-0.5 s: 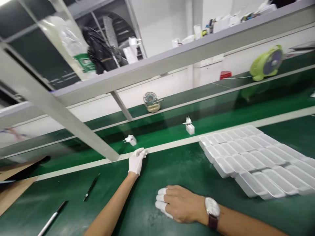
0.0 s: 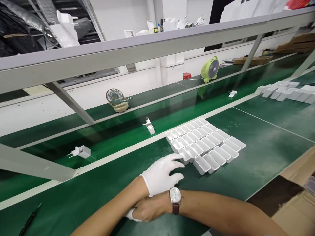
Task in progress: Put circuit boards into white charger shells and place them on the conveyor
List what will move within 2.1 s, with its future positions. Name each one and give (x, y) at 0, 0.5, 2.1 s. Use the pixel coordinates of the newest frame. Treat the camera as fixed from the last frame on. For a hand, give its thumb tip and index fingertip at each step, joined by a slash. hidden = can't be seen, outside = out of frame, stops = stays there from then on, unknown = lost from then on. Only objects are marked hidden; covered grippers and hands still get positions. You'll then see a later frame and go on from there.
white charger shell: (184, 156) (161, 157) (138, 175)
left hand: (180, 175)/(186, 168) (160, 173)/(166, 166) (132, 183)/(129, 165)
right hand: (134, 213)/(134, 213) (131, 216)/(132, 213) (138, 224)/(129, 224)

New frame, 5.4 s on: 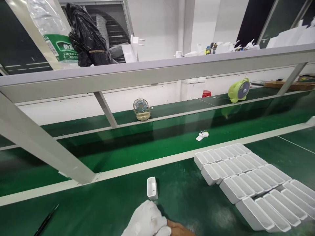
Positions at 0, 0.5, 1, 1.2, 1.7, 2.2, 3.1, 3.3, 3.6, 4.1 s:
white charger shell: (152, 188) (152, 188) (152, 187) (147, 186) (144, 187) (144, 190) (146, 189) (146, 189) (147, 190) (153, 192)
circuit board with wired plug cap: (203, 136) (203, 136) (203, 136) (203, 136) (203, 136) (166, 147) (162, 209) (164, 204) (166, 202) (168, 199)

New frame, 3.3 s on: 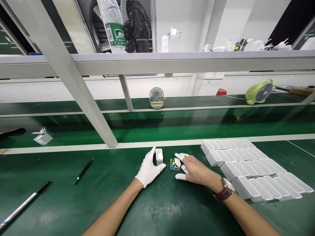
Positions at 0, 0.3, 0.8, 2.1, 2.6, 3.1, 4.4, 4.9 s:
white charger shell: (159, 157) (160, 158) (165, 159) (165, 166) stops
left hand: (162, 164)/(154, 147) (162, 164)/(156, 149) (166, 171)/(160, 149) (166, 168)/(167, 153) (167, 168)/(168, 155) (166, 168)/(169, 156) (169, 169)/(168, 156) (171, 170)/(169, 157)

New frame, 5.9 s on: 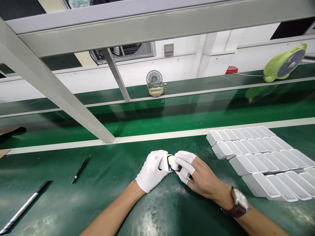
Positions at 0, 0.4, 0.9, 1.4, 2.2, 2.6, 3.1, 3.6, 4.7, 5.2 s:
left hand: (169, 167)/(168, 154) (170, 166)/(168, 154) (171, 167)/(169, 154) (172, 168)/(168, 155) (172, 168)/(169, 154) (171, 167)/(168, 153) (173, 169)/(168, 153) (172, 169)/(167, 154) (172, 169)/(167, 154) (174, 171)/(173, 159)

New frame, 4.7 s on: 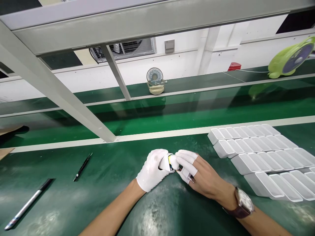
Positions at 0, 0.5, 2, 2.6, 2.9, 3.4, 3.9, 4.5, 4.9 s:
circuit board with wired plug cap: (173, 161) (175, 164) (166, 156) (166, 163) (166, 164) (166, 165) stops
left hand: (172, 167)/(168, 153) (174, 169)/(174, 158) (154, 165)/(159, 148) (166, 170)/(165, 153) (171, 181)/(164, 150) (169, 168)/(167, 162) (168, 167)/(169, 162) (168, 170)/(169, 162) (169, 170)/(169, 161)
right hand: (185, 172)/(177, 159) (181, 173)/(180, 156) (177, 170)/(168, 165) (176, 170)/(171, 161) (177, 172)/(173, 162) (176, 172)/(171, 162) (173, 172)/(169, 162) (174, 173)/(172, 162) (178, 171)/(173, 163)

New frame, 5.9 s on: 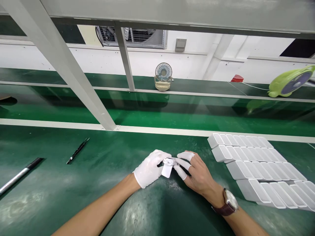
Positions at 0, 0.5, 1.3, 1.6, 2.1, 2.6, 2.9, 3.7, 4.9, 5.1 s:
circuit board with wired plug cap: (169, 163) (170, 164) (169, 163) (170, 162) (172, 164) (173, 163) (170, 161) (170, 161) (173, 156) (172, 156)
left hand: (168, 166)/(172, 158) (169, 167)/(173, 158) (167, 164)/(169, 157) (169, 166)/(171, 157) (169, 164)/(174, 157) (169, 164)/(173, 156) (167, 164)/(171, 154) (171, 171)/(170, 151) (174, 170)/(172, 152) (176, 170)/(174, 153)
right hand: (179, 167)/(176, 161) (180, 167)/(180, 164) (176, 173)/(179, 178) (183, 164)/(182, 163) (181, 167)/(178, 161) (181, 169)/(178, 161) (179, 170)/(176, 158) (176, 171)/(172, 161) (181, 158)/(176, 157) (181, 159)/(175, 157)

